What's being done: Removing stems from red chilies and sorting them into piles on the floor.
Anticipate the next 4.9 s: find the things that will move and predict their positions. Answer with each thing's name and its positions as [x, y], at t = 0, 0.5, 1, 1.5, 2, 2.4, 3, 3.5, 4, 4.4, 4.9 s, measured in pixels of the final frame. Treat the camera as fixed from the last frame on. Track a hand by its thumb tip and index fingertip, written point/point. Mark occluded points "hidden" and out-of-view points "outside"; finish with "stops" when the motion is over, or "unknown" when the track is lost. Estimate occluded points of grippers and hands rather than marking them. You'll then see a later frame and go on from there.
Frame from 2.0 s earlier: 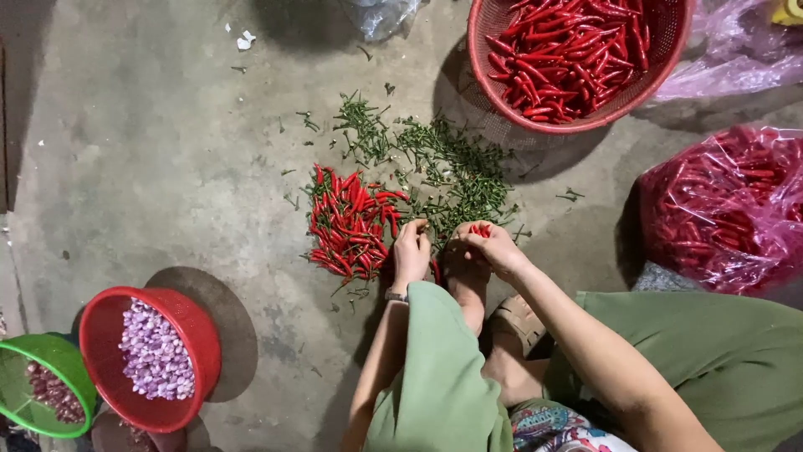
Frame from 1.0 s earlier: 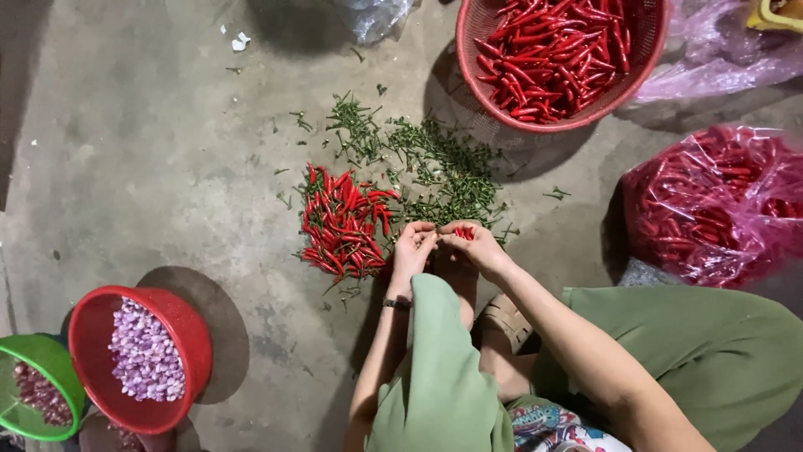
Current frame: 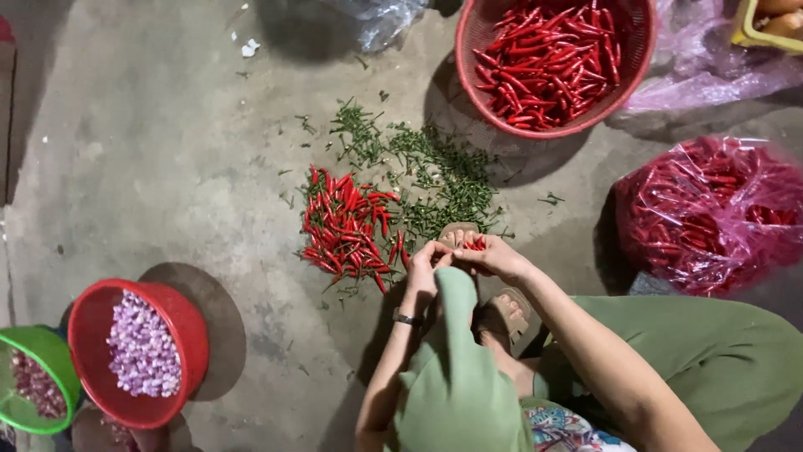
first handful of red chilies: [474, 245] [488, 232] [548, 99] hidden hidden hidden hidden hidden hidden hidden hidden
red chili: hidden [401, 267] [401, 267] [401, 267] [401, 267] [401, 267] [401, 267] [401, 267] [401, 267] [412, 245] [420, 242]
left hand: [452, 256]/[451, 253] [420, 242]/[423, 246] [400, 241]/[393, 238] [402, 254]/[400, 248] [403, 239]/[396, 233] [411, 234]/[409, 228] [438, 270]/[438, 267] [439, 286]/[446, 285] [406, 254]/[397, 246] [425, 252]/[422, 243] [423, 263]/[420, 257]
right hand: [456, 251]/[466, 255] [473, 207]/[476, 217] [559, 63]/[552, 68] [552, 63]/[590, 37] [427, 243]/[427, 231] [414, 245]/[416, 234] [434, 247]/[443, 251] [446, 249]/[448, 259] [439, 258]/[439, 257] [434, 248]/[435, 232] [435, 246]/[432, 240]

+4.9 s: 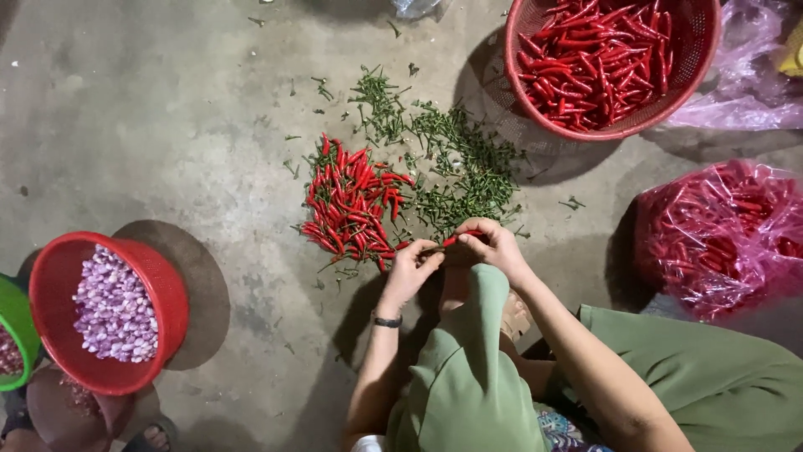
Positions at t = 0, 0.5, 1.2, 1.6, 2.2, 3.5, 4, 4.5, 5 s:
left hand: [442, 257]/[440, 250] [448, 255]/[449, 254] [449, 247]/[449, 240] [444, 256]/[445, 257] [413, 239]/[410, 237] [433, 251]/[435, 248] [437, 254]/[441, 250] [434, 252]/[436, 248] [429, 252]/[433, 248]

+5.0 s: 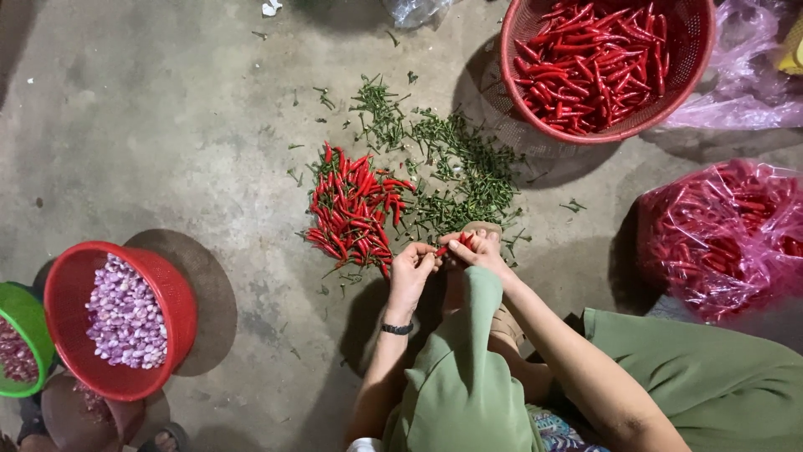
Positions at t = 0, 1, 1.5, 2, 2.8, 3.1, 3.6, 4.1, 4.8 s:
second handful of red chilies: [464, 239] [464, 237] [470, 243] [475, 234] [457, 257] [470, 239] [477, 233] [457, 232] [442, 243]
left hand: [432, 256]/[436, 251] [430, 253]/[433, 250] [359, 235]/[338, 221] [378, 179]/[373, 175] [440, 267]/[445, 256] [444, 259]/[440, 266] [420, 217]/[421, 211] [428, 252]/[425, 252] [374, 242]/[369, 238]
right hand: [454, 243]/[445, 239] [449, 238]/[442, 236] [459, 239]/[455, 240] [458, 232]/[452, 228] [449, 268]/[453, 260] [452, 239]/[454, 244] [459, 239]/[461, 239] [441, 227]/[443, 230] [428, 249]/[430, 246]

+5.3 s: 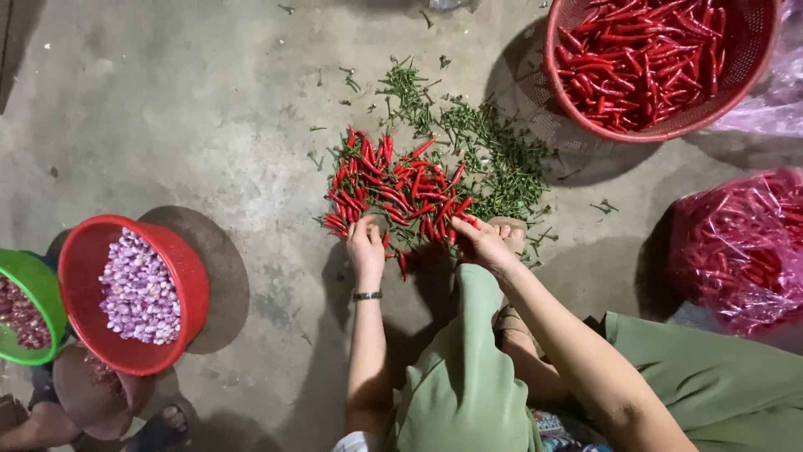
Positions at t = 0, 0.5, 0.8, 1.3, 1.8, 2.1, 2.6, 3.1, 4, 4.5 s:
second handful of red chilies: [467, 223] [467, 239] [465, 242] [459, 236] [472, 237] [477, 226] [470, 248] [463, 240] [447, 254] [454, 253]
left hand: [378, 229]/[375, 218] [397, 225]/[389, 206] [402, 225]/[394, 221] [441, 252]/[440, 253] [443, 244]/[444, 237] [443, 249]/[447, 251] [450, 254]/[451, 257] [383, 254]/[377, 254] [387, 249]/[390, 248] [421, 270]/[417, 266]
right hand: [455, 221]/[458, 220] [453, 244]/[454, 241] [448, 247]/[450, 242] [445, 225]/[450, 236] [449, 234]/[451, 228] [454, 229]/[456, 221] [458, 224]/[457, 235] [447, 224]/[452, 231] [427, 256]/[433, 255] [430, 264]/[437, 252]

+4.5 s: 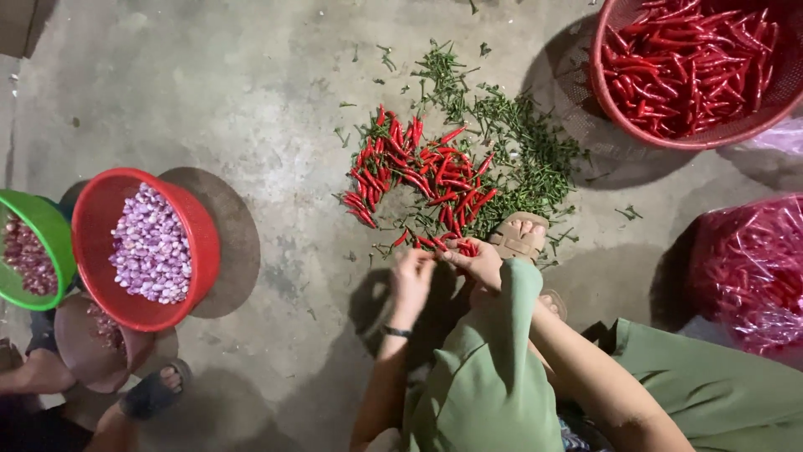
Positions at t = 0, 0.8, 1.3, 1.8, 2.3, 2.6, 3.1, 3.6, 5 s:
second handful of red chilies: [465, 249] [479, 254] [472, 250] [484, 255] [482, 254] [483, 247] [482, 244] [482, 255] [478, 252]
left hand: [431, 263]/[427, 258] [397, 248]/[385, 238] [452, 276]/[448, 271] [434, 244]/[435, 243] [443, 242]/[424, 241] [428, 244]/[420, 242] [461, 264]/[460, 268] [418, 241]/[409, 239] [444, 238]/[439, 233]
right hand: [441, 257]/[448, 246] [462, 247]/[469, 253] [450, 257]/[457, 254] [476, 235]/[479, 251] [468, 241]/[471, 246] [463, 250]/[467, 247] [461, 247]/[467, 245] [471, 239]/[476, 253] [464, 246]/[469, 246]

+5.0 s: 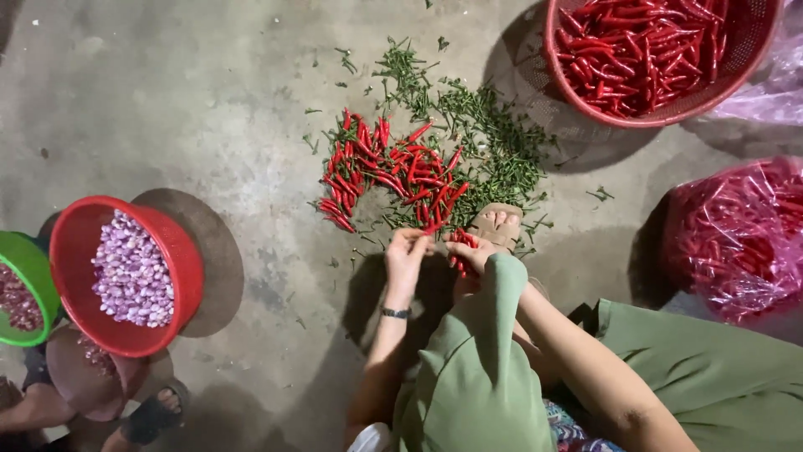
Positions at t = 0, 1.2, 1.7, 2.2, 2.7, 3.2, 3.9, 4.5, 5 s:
second handful of red chilies: [462, 250] [464, 253] [457, 248] [513, 221] hidden hidden hidden hidden hidden
red chili: hidden hidden hidden hidden [426, 229] [426, 229] [429, 231] [460, 244] [459, 238]
left hand: [426, 239]/[422, 235] [427, 237]/[421, 231] [444, 249]/[446, 246] [422, 233]/[424, 241] [411, 219]/[406, 214] [444, 253]/[441, 249] [424, 236]/[419, 228] [440, 247]/[444, 248] [421, 247]/[418, 244]
right hand: [447, 245]/[453, 244] [455, 246]/[460, 244] [445, 256]/[450, 247] [497, 204]/[495, 203] [535, 169]/[520, 176] [447, 240]/[450, 238] [450, 243]/[451, 238] [460, 228]/[458, 241] [443, 240]/[446, 233]

